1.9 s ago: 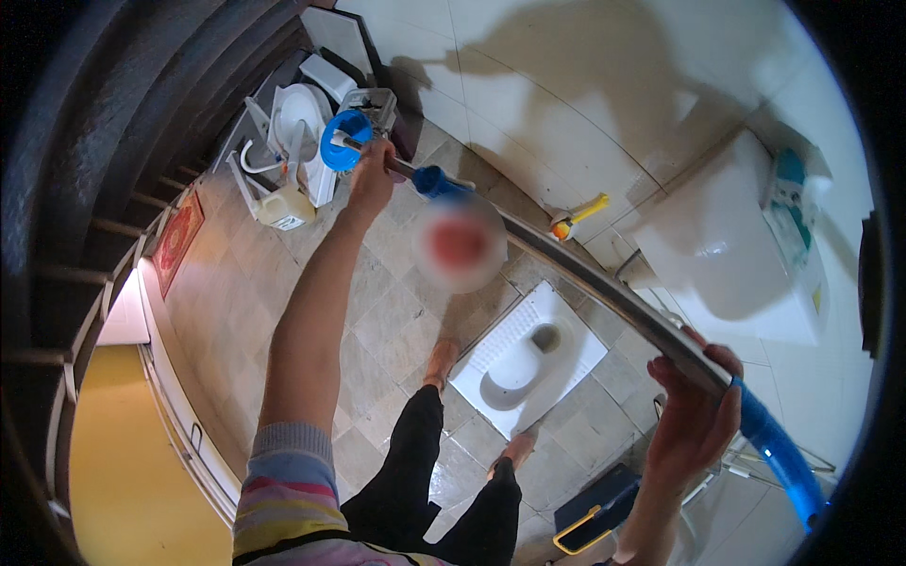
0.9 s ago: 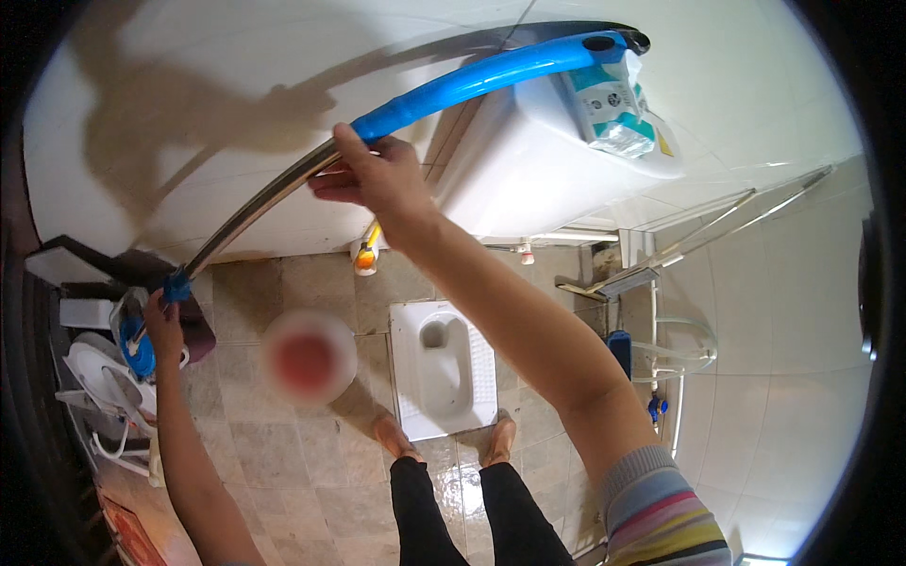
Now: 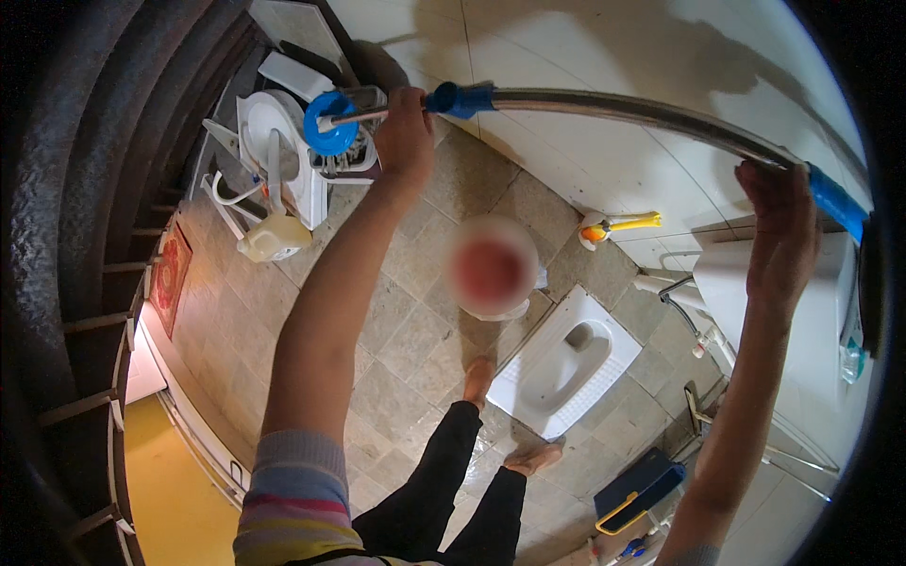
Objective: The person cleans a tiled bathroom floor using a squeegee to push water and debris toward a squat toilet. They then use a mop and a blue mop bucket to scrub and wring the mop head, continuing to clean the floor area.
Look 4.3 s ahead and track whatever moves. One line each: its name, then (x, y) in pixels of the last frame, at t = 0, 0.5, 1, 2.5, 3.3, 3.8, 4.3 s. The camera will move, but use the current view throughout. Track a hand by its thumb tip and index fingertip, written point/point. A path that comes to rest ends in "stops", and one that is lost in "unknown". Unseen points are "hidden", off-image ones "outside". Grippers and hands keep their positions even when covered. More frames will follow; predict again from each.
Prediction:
steel mop with blue grip and head: (616, 108) (603, 97) (649, 145) (617, 154) stops
grey mop cloth: hidden hidden hidden (647, 486) (637, 476) (647, 484) (653, 510)
left hand: (430, 112)/(422, 97) (428, 124)/(419, 107) (429, 131)/(418, 104) (581, 470)/(591, 459) (627, 509)/(627, 502) (631, 484)/(628, 467) (636, 486)/(633, 485)
right hand: (799, 181)/(775, 157) (794, 155)/(769, 129) (731, 175)/(706, 177) (560, 543)/(557, 542) (606, 485)/(609, 482) (624, 480)/(626, 476) (634, 505)/(633, 503)

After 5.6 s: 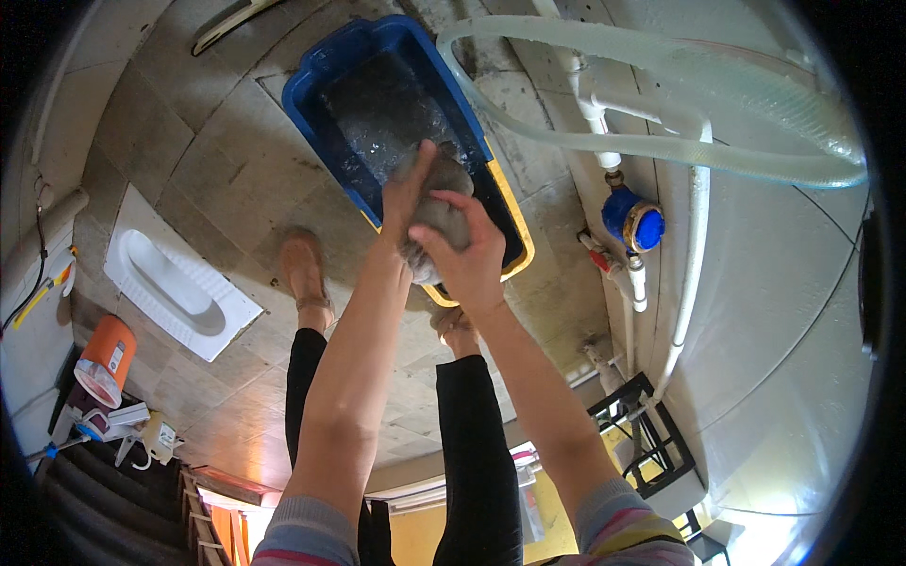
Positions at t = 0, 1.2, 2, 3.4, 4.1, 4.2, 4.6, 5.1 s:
grey mop cloth: (439, 209) (412, 193) (409, 149) (403, 139) (413, 231) (426, 219) (436, 174) (377, 127)
left hand: (427, 147)/(432, 155) (404, 128)/(397, 137) (406, 134)/(361, 106) (407, 140)/(361, 114) (418, 145)/(397, 149) (419, 149)/(418, 151) (439, 168)/(440, 176) (367, 147)/(348, 126)
right hand: (418, 237)/(438, 209) (407, 274)/(414, 209) (447, 198)/(473, 178) (452, 191)/(464, 168) (399, 287)/(421, 222) (398, 264)/(422, 218) (447, 188)/(444, 194) (424, 200)/(417, 184)

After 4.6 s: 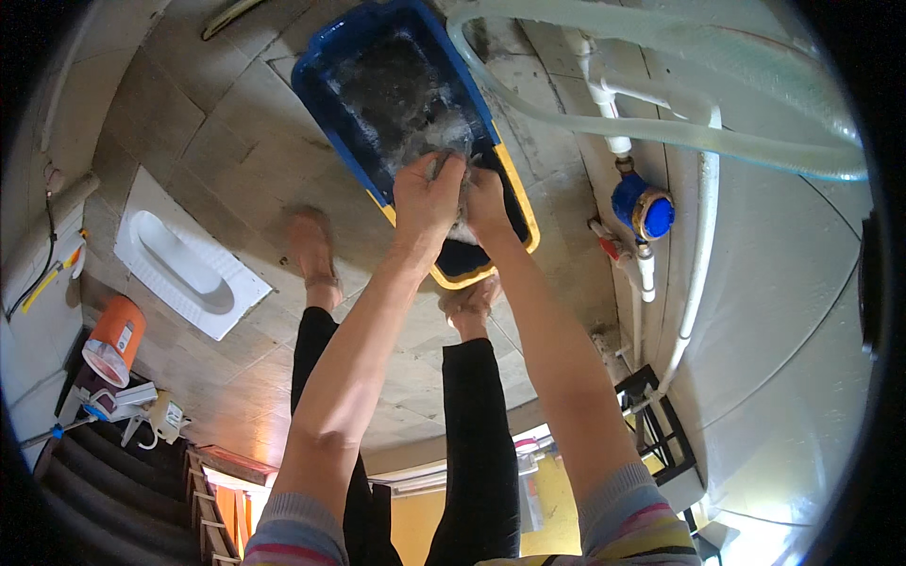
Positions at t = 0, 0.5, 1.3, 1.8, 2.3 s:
grey mop cloth: (443, 153) (394, 108) (450, 197) (408, 121) (417, 131)
left hand: (447, 148)/(449, 156) (377, 127)/(358, 106) (428, 134)/(413, 153) (364, 63)/(346, 52) (392, 212)/(396, 206)
right hand: (457, 168)/(453, 175) (435, 182)/(428, 166) (484, 215)/(489, 200) (432, 165)/(475, 126) (448, 173)/(449, 166)

